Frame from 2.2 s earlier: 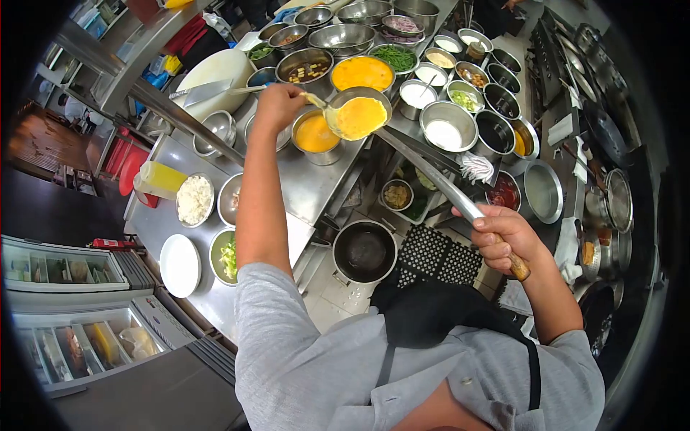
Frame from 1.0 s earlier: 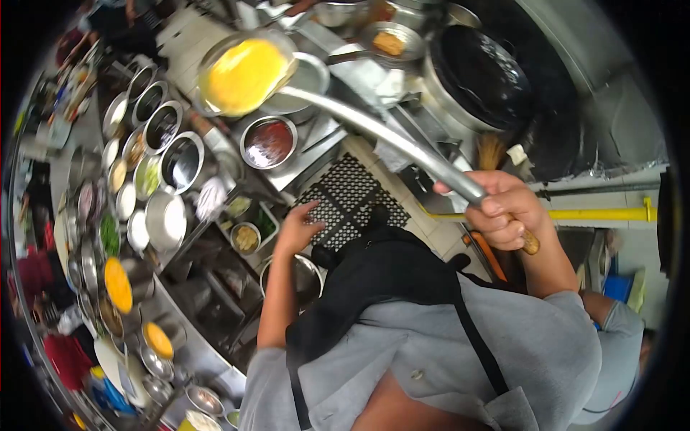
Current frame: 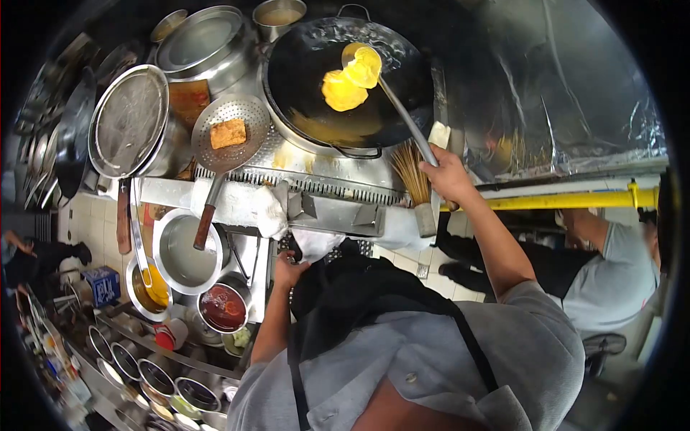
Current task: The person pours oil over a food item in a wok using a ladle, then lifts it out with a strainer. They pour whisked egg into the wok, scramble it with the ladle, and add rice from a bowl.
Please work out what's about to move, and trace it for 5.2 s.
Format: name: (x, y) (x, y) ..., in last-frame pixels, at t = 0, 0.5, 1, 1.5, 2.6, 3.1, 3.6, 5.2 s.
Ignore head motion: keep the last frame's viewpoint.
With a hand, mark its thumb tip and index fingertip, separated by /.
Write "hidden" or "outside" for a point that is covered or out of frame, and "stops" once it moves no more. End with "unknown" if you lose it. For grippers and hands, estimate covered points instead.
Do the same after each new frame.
long steel ladle with wooden grip: (399, 110) (358, 114) (389, 122) (410, 118) (397, 131) (434, 155) stops
white cloth: (266, 212) (266, 212) (266, 212) (266, 212) (269, 207) (409, 197) (431, 237) (480, 253)
left hand: (306, 261)/(294, 256) (369, 255)/(373, 244) (371, 258)/(369, 248) (322, 263)/(311, 244) (285, 221)/(265, 210) (356, 185)/(375, 176) (384, 234)/(410, 219) (490, 250)/(490, 204)
right hand: (424, 164)/(420, 154) (394, 173)/(396, 153) (415, 165)/(417, 138) (407, 163)/(404, 148) (415, 172)/(410, 144) (409, 231)/(409, 193) (451, 246)/(431, 236) (517, 256)/(502, 239)

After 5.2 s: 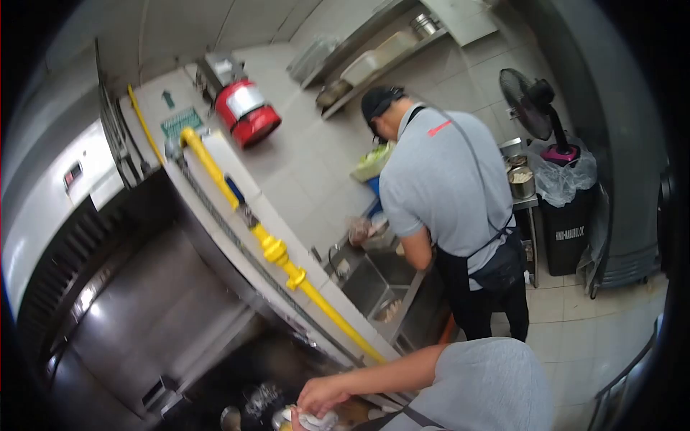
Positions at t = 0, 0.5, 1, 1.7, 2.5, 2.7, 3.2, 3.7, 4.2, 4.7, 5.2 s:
long steel ladle with wooden grip: (282, 420) (282, 420) (284, 426) (280, 414) (290, 415) (289, 417) (266, 405) (266, 419) (270, 424) (271, 428) (277, 428)
black wok: (270, 409) (270, 409) (270, 409) (273, 426) (278, 423) (277, 422) (286, 428) (275, 421) stops
white cloth: (316, 420) outside outside outside outside outside outside outside outside outside outside
left hand: (308, 417)/(309, 401) outside outside outside outside outside outside outside outside outside outside
right hand: (299, 409)/(300, 411) outside/(296, 425) (314, 428)/(317, 427) (315, 409)/(310, 403) (327, 403)/(319, 398) (329, 403)/(322, 400) (300, 400)/(298, 396) (291, 419)/(294, 419) (295, 424)/(299, 423) (301, 429)/(301, 427) (311, 426)/(303, 419)

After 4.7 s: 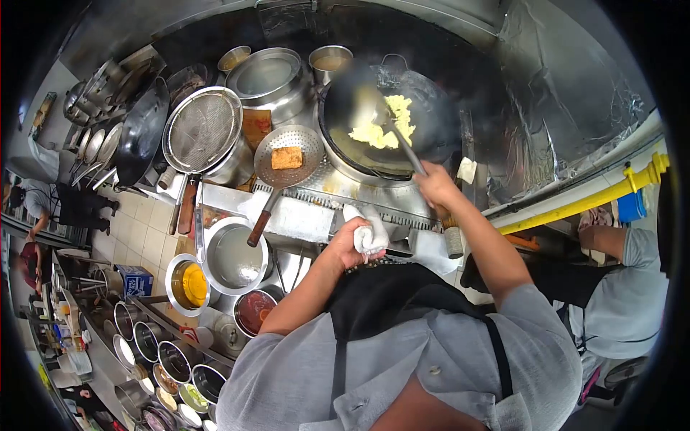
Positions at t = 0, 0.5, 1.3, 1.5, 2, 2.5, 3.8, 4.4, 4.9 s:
long steel ladle with wooden grip: (397, 135) (405, 151) (442, 157) (433, 157) (432, 136) (412, 144) (432, 147) (450, 133) (406, 145)
black wok: (388, 125) (388, 125) (397, 138) (395, 129) (393, 120) (389, 122) (393, 142) (392, 120) (390, 120)
white cloth: (369, 234) (380, 193) (410, 215) (403, 193) (395, 183) (391, 181) (398, 231) (389, 186) (388, 182)
left hand: (365, 219)/(377, 223) (376, 172)/(392, 177) (405, 197)/(418, 199) (400, 180)/(413, 185) (396, 165)/(404, 171) (389, 164)/(400, 169) (395, 202)/(407, 205) (392, 169)/(397, 173) (387, 166)/(396, 169)
right hand: (418, 175)/(418, 171) (440, 196)/(439, 177) (488, 213)/(485, 188) (477, 209)/(475, 183) (439, 162)/(440, 162) (416, 164)/(419, 170) (472, 204)/(469, 177) (465, 182)/(470, 164) (421, 168)/(419, 172)

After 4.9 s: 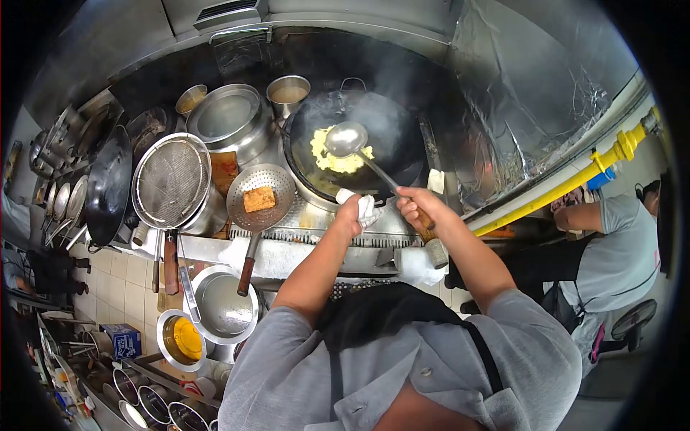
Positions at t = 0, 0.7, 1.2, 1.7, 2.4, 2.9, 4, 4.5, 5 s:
long steel ladle with wooden grip: (376, 170) (383, 185) (383, 185) hidden hidden hidden (429, 159) (408, 153) (391, 205)
white cloth: (364, 209) (363, 210) (362, 300) outside outside outside (357, 103) (322, 316) outside
small steel bowl for chopped meat: hidden hidden hidden hidden outside outside (379, 113) (323, 271) outside
left hand: (361, 194)/(370, 195) (361, 194)/(370, 198) (359, 286)/(363, 291) (364, 428)/(374, 424) outside outside (351, 118)/(348, 103) (316, 300)/(313, 297) outside
right hand: (397, 192)/(395, 196) (449, 234)/(447, 230) (394, 300)/(385, 292) (383, 303)/(381, 288) (328, 402)/(327, 397) (356, 403)/(336, 397) (471, 212)/(466, 196) (420, 179)/(418, 177) (397, 216)/(400, 222)

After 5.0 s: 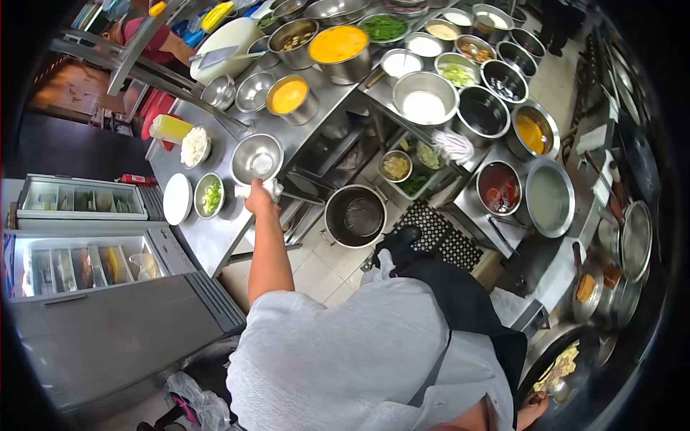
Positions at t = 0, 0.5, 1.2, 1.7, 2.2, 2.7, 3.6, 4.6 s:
long steel ladle with wooden grip: (552, 392) (544, 412) (547, 393) (545, 396) (543, 401) (543, 401) (543, 401) (555, 414)
white cloth: (270, 190) (381, 199) (264, 183) (321, 171) (616, 385) (449, 208) (532, 255) (537, 371)
small steel bowl for chopped meat: (257, 159) (254, 151) (250, 139) (362, 156) (604, 406) (482, 236) hidden hidden
left hand: (258, 177)/(257, 183) (396, 187)/(400, 191) (251, 165)/(260, 183) (340, 174)/(330, 157) (615, 378)/(624, 377) (457, 225)/(449, 211) (546, 248)/(540, 261) (544, 372)/(538, 380)
right hand: (550, 395)/(545, 394) (531, 415)/(528, 416) (522, 391)/(517, 392) (600, 336)/(607, 323) (588, 376)/(591, 374) (522, 344)/(530, 333) (519, 411)/(527, 421) (512, 423)/(522, 424)

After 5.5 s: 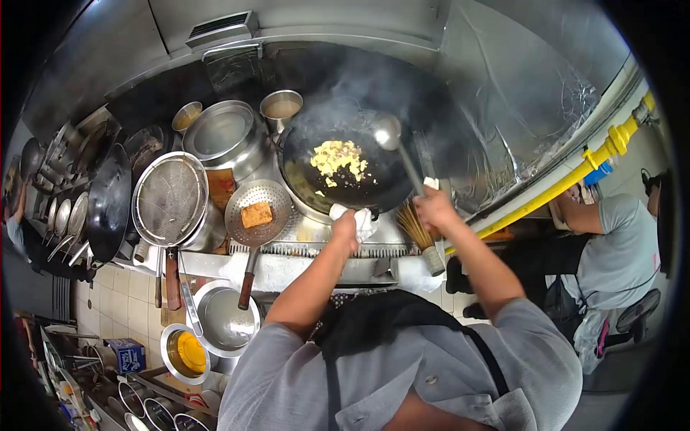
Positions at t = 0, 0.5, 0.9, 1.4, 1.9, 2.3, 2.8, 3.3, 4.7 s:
long steel ladle with wooden grip: (405, 159) (395, 197) (413, 203) (409, 205) (408, 159) (345, 167) (360, 163) (406, 183) (394, 170)
white cloth: (359, 221) (362, 226) (369, 234) (369, 235) (362, 226) (358, 219) (355, 223) (370, 232) (348, 272)
left hand: (352, 208)/(362, 207) (355, 212)/(367, 212) (363, 218)/(373, 218) (363, 221)/(373, 218) (357, 213)/(366, 214) (351, 206)/(357, 207) (353, 208)/(366, 211) (366, 218)/(378, 220) (351, 259)/(355, 263)
right hand: (415, 198)/(414, 191) (441, 232)/(430, 205) (466, 237)/(453, 211) (468, 240)/(455, 212) (438, 204)/(439, 186) (382, 192)/(381, 191) (389, 202)/(390, 183) (443, 219)/(436, 198) (428, 206)/(422, 185)

